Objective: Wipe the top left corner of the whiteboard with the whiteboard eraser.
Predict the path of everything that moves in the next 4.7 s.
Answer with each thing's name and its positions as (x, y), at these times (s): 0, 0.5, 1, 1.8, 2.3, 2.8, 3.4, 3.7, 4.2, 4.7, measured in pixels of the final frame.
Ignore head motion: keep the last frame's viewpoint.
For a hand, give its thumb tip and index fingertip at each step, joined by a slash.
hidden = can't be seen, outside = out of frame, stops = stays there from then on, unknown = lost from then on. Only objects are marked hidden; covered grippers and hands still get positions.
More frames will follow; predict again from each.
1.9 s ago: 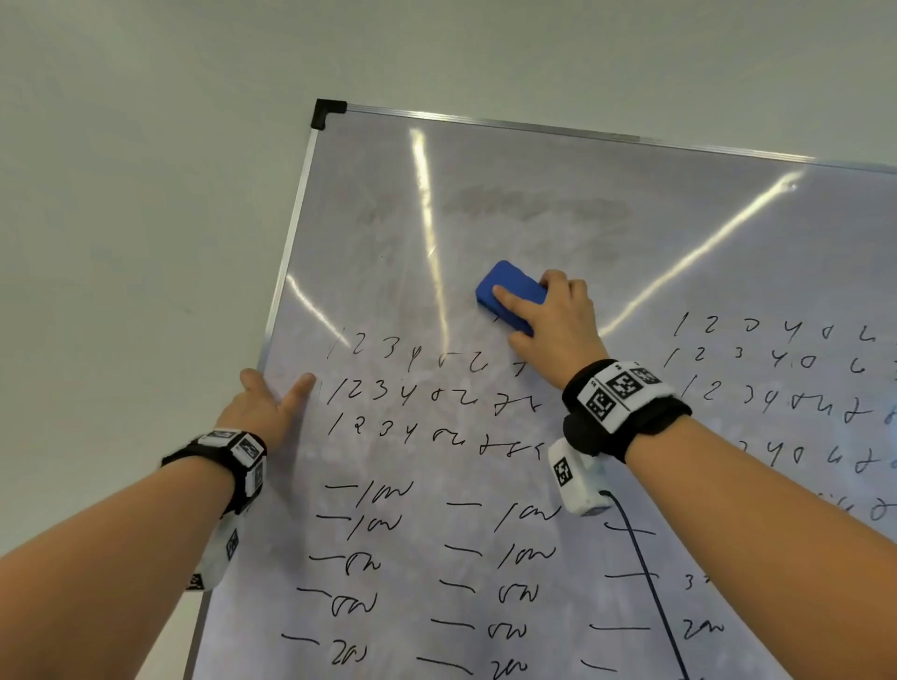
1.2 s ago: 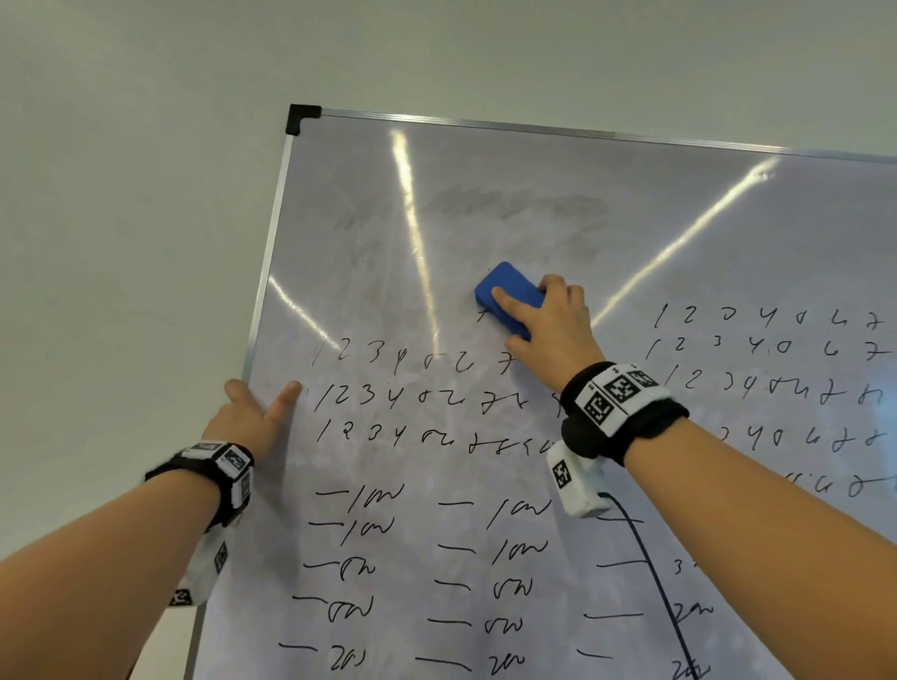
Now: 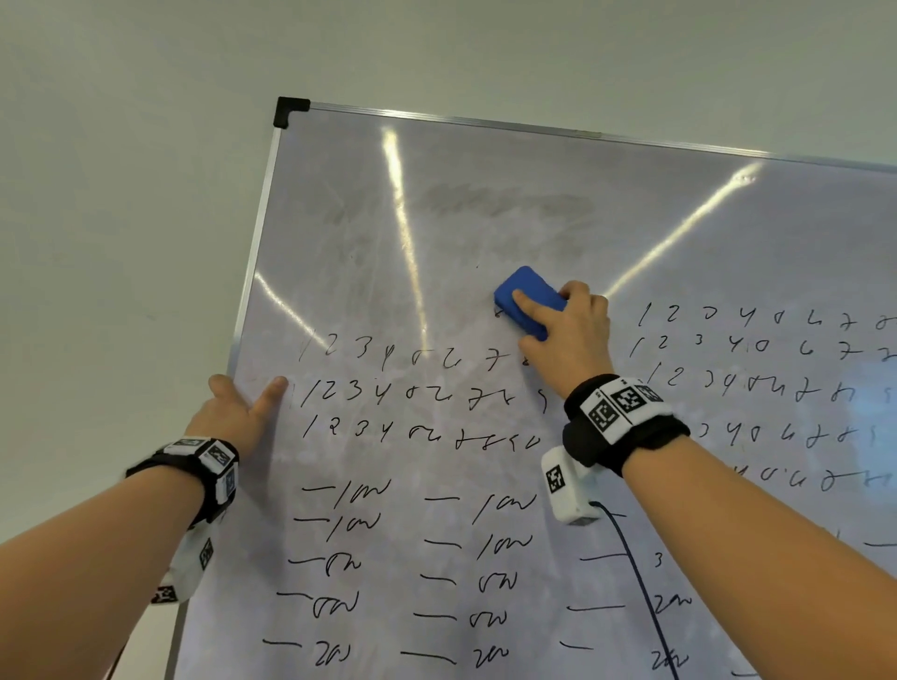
blue whiteboard eraser: (530, 301) (519, 323) (560, 308) (545, 326) (568, 318) (596, 318) (570, 325) (490, 331) (413, 323) (346, 364)
right hand: (526, 331)/(519, 290) (524, 354)/(508, 314) (556, 340)/(547, 297) (551, 355)/(535, 316) (567, 351)/(557, 310) (590, 351)/(586, 309) (563, 357)/(559, 314) (492, 362)/(488, 315) (413, 355)/(410, 315) (355, 395)/(342, 358)

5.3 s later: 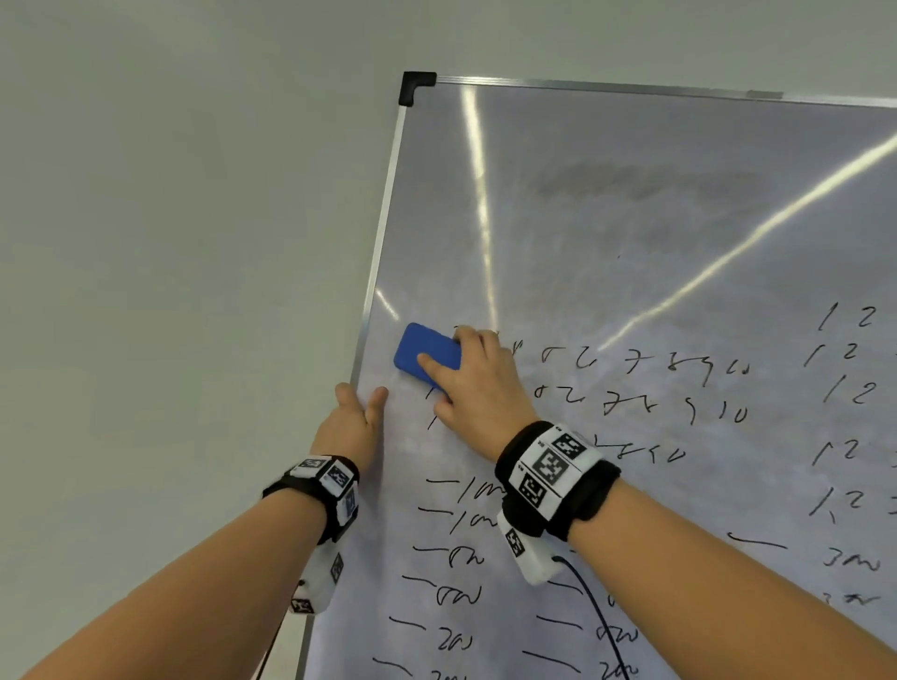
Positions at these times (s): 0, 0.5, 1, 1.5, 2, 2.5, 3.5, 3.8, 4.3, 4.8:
blue whiteboard eraser: (432, 358) (466, 333) (449, 354) (483, 327) (470, 360) (476, 362) (503, 374) (522, 368) (558, 357) (557, 369)
left hand: (379, 390)/(357, 405) (360, 394)/(357, 412) stops
right hand: (445, 408)/(432, 365) (464, 374)/(462, 331) (456, 397)/(447, 353) (478, 367)/(478, 323) (476, 399)/(467, 357) (479, 404)/(474, 359) (508, 418)/(498, 376) (523, 411)/(516, 366) (543, 397)/(550, 351) (550, 410)/(550, 366)

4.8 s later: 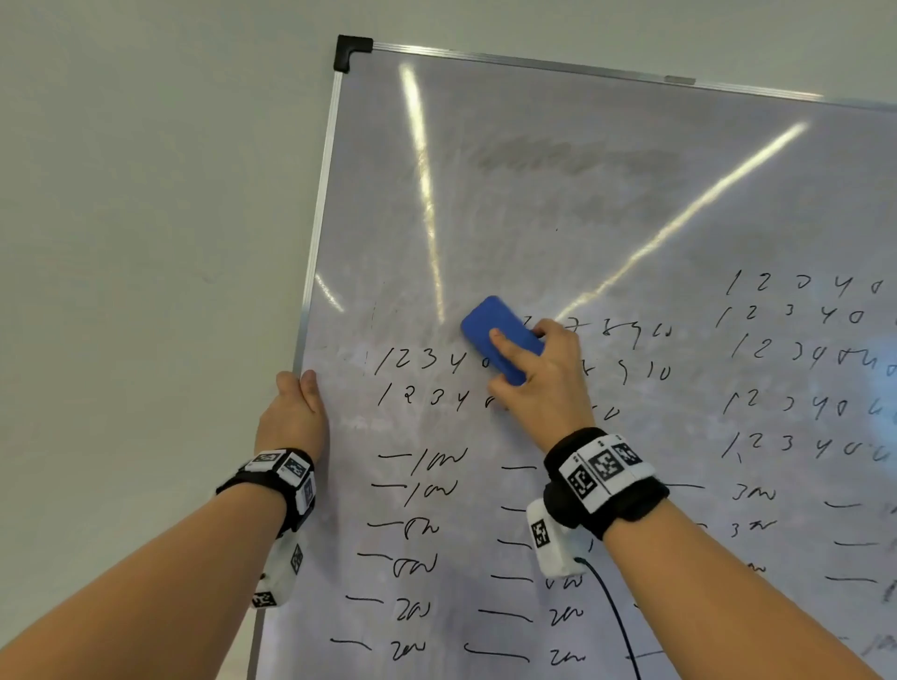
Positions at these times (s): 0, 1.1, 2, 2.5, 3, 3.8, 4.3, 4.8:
blue whiteboard eraser: (502, 338) (526, 354) (584, 350) (598, 358) (601, 353) (660, 354) (656, 355) (660, 366)
right hand: (497, 378)/(496, 336) (511, 393)/(519, 345) (559, 384)/(573, 339) (579, 391)/(594, 345) (581, 384)/(596, 335) (641, 377)/(660, 334) (628, 380)/(651, 336) (640, 394)/(656, 346)

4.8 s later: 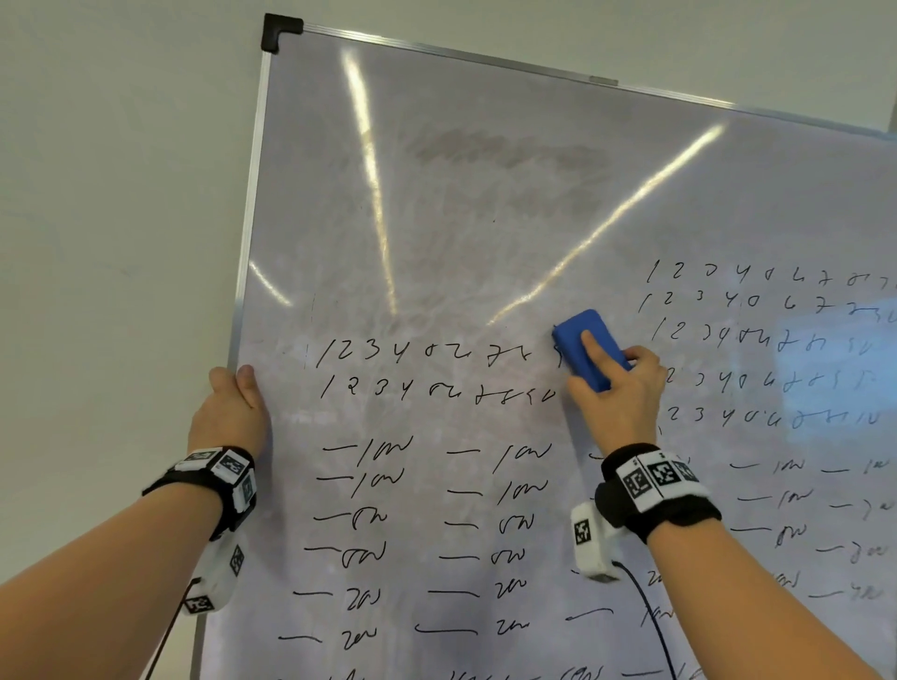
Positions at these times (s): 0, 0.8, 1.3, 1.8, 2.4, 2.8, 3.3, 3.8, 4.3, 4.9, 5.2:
blue whiteboard eraser: (590, 349) (626, 338) (585, 360) (617, 366) (584, 380) (607, 376) (601, 381) (590, 375) (509, 376) (537, 374) (547, 377)
right hand: (573, 376)/(586, 331) (603, 359)/(628, 319) (569, 389)/(583, 339) (593, 389)/(619, 342) (567, 408)/(579, 357) (591, 399)/(606, 354) (578, 406)/(597, 360) (570, 401)/(590, 352) (495, 407)/(505, 353) (513, 404)/(532, 350) (526, 403)/(547, 353)

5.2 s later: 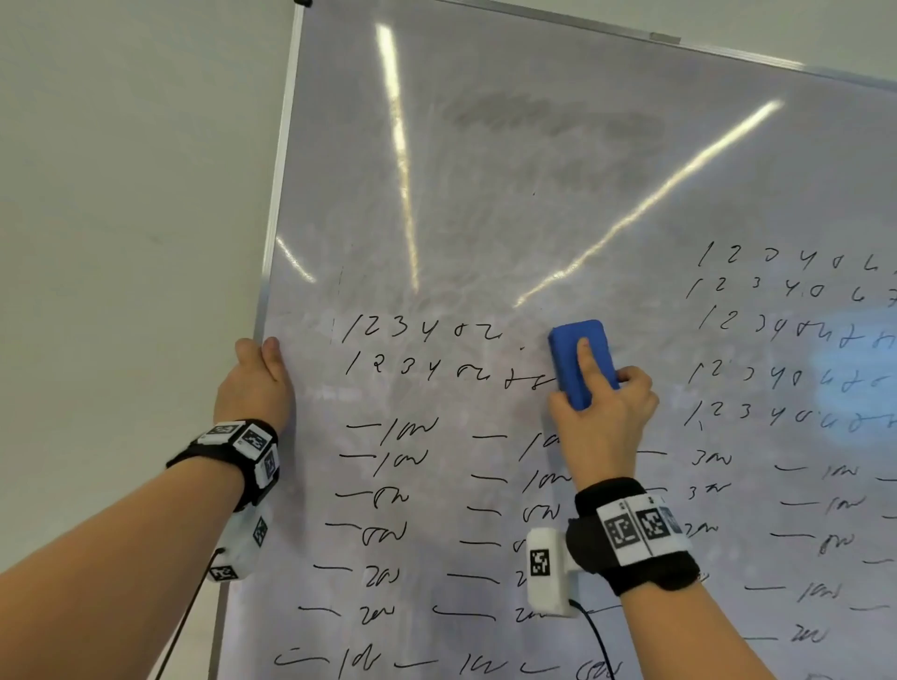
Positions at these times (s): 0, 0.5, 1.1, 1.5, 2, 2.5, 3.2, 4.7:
blue whiteboard eraser: (583, 363) (545, 380) (528, 373) (498, 362) (506, 349) (491, 376) (443, 360) (398, 320)
right hand: (558, 390)/(584, 338) (530, 415)/(539, 358) (511, 404)/(529, 345) (486, 393)/(494, 340) (479, 374)/(503, 320) (479, 410)/(484, 358) (434, 390)/(436, 341) (390, 355)/(391, 309)

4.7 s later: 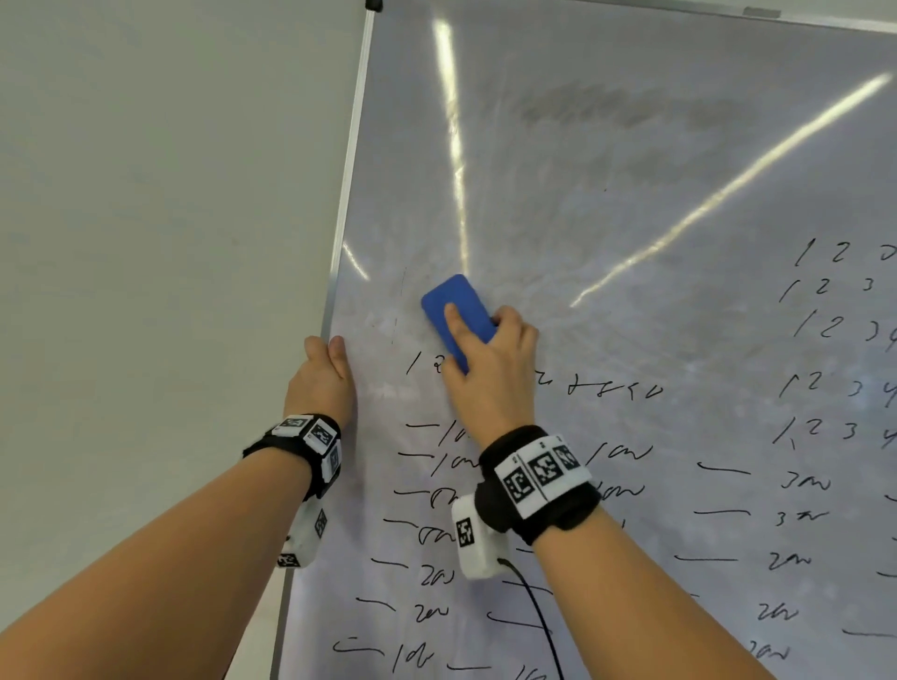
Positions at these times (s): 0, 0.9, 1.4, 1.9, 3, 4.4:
blue whiteboard eraser: (460, 321) (429, 381) (483, 352) (460, 386) (522, 382) (566, 389)
right hand: (452, 357)/(453, 310) (434, 420)/(418, 376) (474, 388)/(474, 344) (462, 425)/(450, 378) (510, 417)/(511, 371) (549, 424)/(551, 376)

